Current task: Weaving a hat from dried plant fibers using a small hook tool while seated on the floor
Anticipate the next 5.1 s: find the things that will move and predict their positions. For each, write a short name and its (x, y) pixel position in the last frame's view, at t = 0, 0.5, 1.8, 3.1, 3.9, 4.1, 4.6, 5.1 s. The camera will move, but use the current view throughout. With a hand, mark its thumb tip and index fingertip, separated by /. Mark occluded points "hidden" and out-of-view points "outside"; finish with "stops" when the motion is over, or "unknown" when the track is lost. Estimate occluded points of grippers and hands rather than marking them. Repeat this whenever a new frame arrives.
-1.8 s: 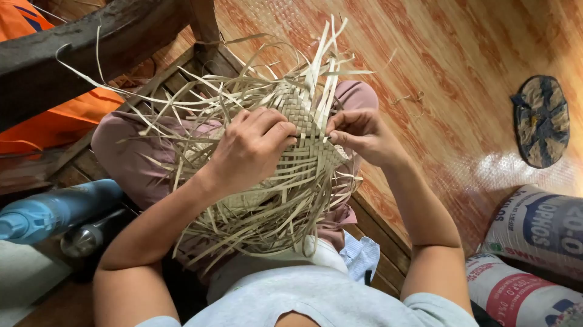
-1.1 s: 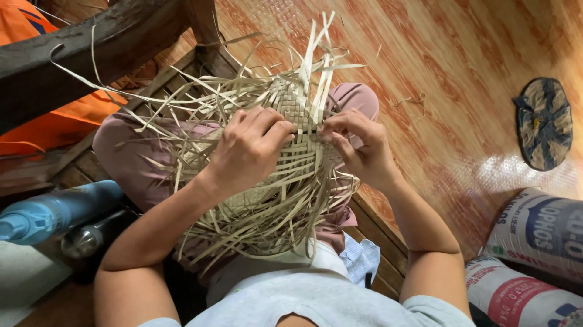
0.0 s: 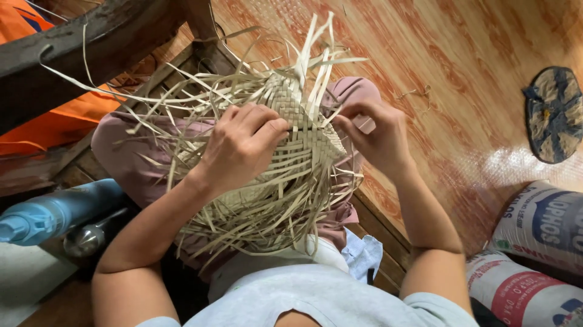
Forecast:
partly woven straw hat: (278, 165) (277, 168) (276, 168) (277, 157) (275, 158) (275, 153) (272, 163) (275, 165)
small black-handled hook tool: (281, 132) (271, 136) hidden (238, 163) (241, 161) (246, 161) (289, 139) (260, 129)
left hand: (283, 127)/(285, 127) (282, 127)/(289, 130) (279, 131)/(277, 130) (233, 133)/(238, 137) (240, 131)/(242, 134) (251, 143)/(253, 138) (320, 128)/(325, 108) (306, 125)/(316, 97)
right hand: (332, 119)/(338, 117) (287, 143)/(313, 138) (326, 149)/(337, 86) (338, 117)/(331, 116) (364, 97)/(365, 95) (346, 119)/(343, 129) (320, 119)/(326, 110) (329, 118)/(327, 137)

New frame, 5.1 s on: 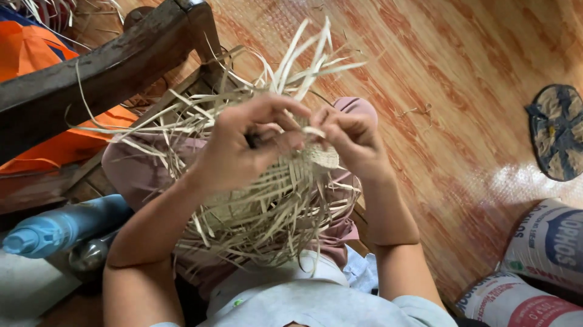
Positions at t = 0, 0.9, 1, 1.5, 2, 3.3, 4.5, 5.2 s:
partly woven straw hat: (271, 174) (271, 171) (270, 172) (270, 172) (273, 171) (266, 169) (268, 171) (246, 153)
small black-handled hook tool: (255, 140) (271, 121) (268, 121) (269, 128) (248, 144) (182, 148) (251, 160) (181, 167)
left hand: (299, 136)/(306, 110) (289, 127)/(282, 132) (287, 129)/(282, 131) (282, 126)/(279, 129) (245, 149)/(250, 148) (197, 154)/(198, 157) (272, 158)/(267, 143) (235, 175)/(238, 169)
right hand: (323, 130)/(322, 148) (309, 131)/(347, 75) (310, 128)/(343, 81) (308, 136)/(323, 119) (313, 144)/(323, 130) (317, 145)/(324, 133) (315, 144)/(315, 141) (280, 164)/(285, 173)

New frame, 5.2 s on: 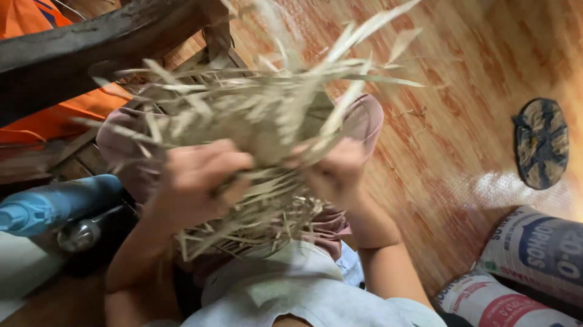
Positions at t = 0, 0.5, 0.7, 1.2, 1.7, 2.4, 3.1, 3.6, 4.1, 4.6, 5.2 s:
partly woven straw hat: (264, 150) (254, 140) (277, 144) (292, 145) (293, 138) (288, 137) (281, 138) (286, 150) (283, 149) (289, 153) (288, 154)
small black-handled hook tool: (192, 159) (125, 162) (152, 150) (301, 164) (292, 148) (290, 148) (253, 154) (279, 146) (262, 170) (278, 146) (275, 144)
left hand: (253, 172)/(256, 166) (171, 153)/(145, 109) (200, 145)/(186, 120) (301, 161)/(316, 154) (293, 146)/(307, 141) (291, 140)/(302, 135) (291, 138)/(297, 133) (292, 141)/(301, 143) (292, 152)/(296, 147) (289, 147)/(307, 147) (285, 147)/(305, 143)
right hand: (299, 163)/(302, 173) (300, 125)/(300, 124) (354, 151)/(353, 156) (351, 145)/(356, 163) (356, 138)/(357, 159) (333, 149)/(328, 143) (330, 148)/(329, 135) (341, 160)/(340, 146) (328, 158)/(330, 149) (335, 158)/(333, 137) (338, 158)/(342, 139)

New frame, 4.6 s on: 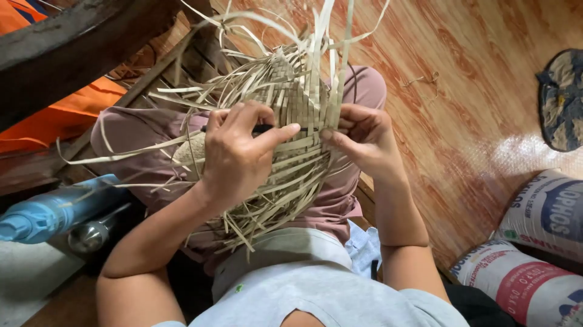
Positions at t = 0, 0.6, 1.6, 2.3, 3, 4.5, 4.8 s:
partly woven straw hat: (275, 136) (274, 137) (267, 142) (259, 139) (261, 141) (267, 143) (272, 144)
small black-handled hook tool: (263, 129) (259, 127) (259, 135) (258, 137) (255, 134) (268, 129) (281, 126)
left hand: (275, 130)/(294, 128) (271, 130)/(292, 124) (269, 134)/(290, 132) (265, 131)/(272, 117) (266, 135)/(278, 121) (283, 127)/(290, 122) (280, 123)/(281, 123)
right hand: (326, 138)/(322, 116) (328, 139)/(331, 117) (320, 140)/(323, 115) (312, 132)/(319, 104) (317, 127)/(327, 98) (324, 133)/(331, 104) (333, 131)/(338, 103)

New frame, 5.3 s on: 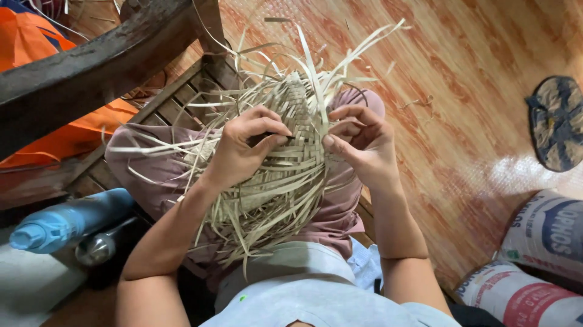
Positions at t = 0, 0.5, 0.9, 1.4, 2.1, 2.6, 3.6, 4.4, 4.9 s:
small black-handled hook tool: (271, 136) (263, 140) (266, 144) (285, 140) (263, 138) (273, 139) (292, 140) (295, 146) (294, 138)
left hand: (287, 136)/(289, 137) (272, 136)/(290, 135) (277, 135)/(289, 135) (288, 135)/(292, 137) (278, 136)/(289, 135) (286, 135)/(293, 136) (291, 139)/(292, 133) (291, 146)/(294, 138) (292, 139)/(293, 132)
right hand: (328, 139)/(335, 116) (326, 138)/(338, 108) (318, 137)/(329, 111) (316, 146)/(333, 114) (329, 140)/(340, 114) (326, 142)/(332, 125) (325, 131)/(337, 112) outside (354, 143)/(339, 124)

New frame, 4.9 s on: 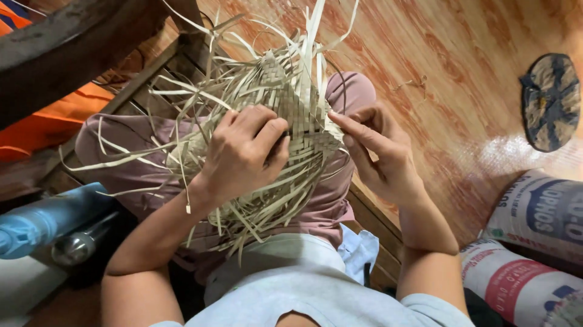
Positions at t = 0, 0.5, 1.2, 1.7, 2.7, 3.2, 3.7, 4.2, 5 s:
small black-handled hook tool: (284, 134) (285, 139) (262, 138) (261, 138) (258, 142) (254, 140) (250, 144) (253, 148) (254, 148)
left hand: (282, 134)/(283, 127) (282, 139)/(285, 133) (276, 138)/(288, 136) (272, 138)/(289, 134) (267, 141)/(287, 135) (265, 137)/(283, 135) (261, 139)/(278, 138) (267, 143)/(285, 142) (265, 143)/(283, 141)
right hand: (346, 137)/(331, 118) (343, 140)/(343, 133) (342, 141)/(344, 139) (341, 142)/(341, 142) (329, 141)/(331, 137) (327, 145)/(329, 138) (325, 144)/(329, 138) (319, 145)/(327, 141) (321, 142)/(328, 147)

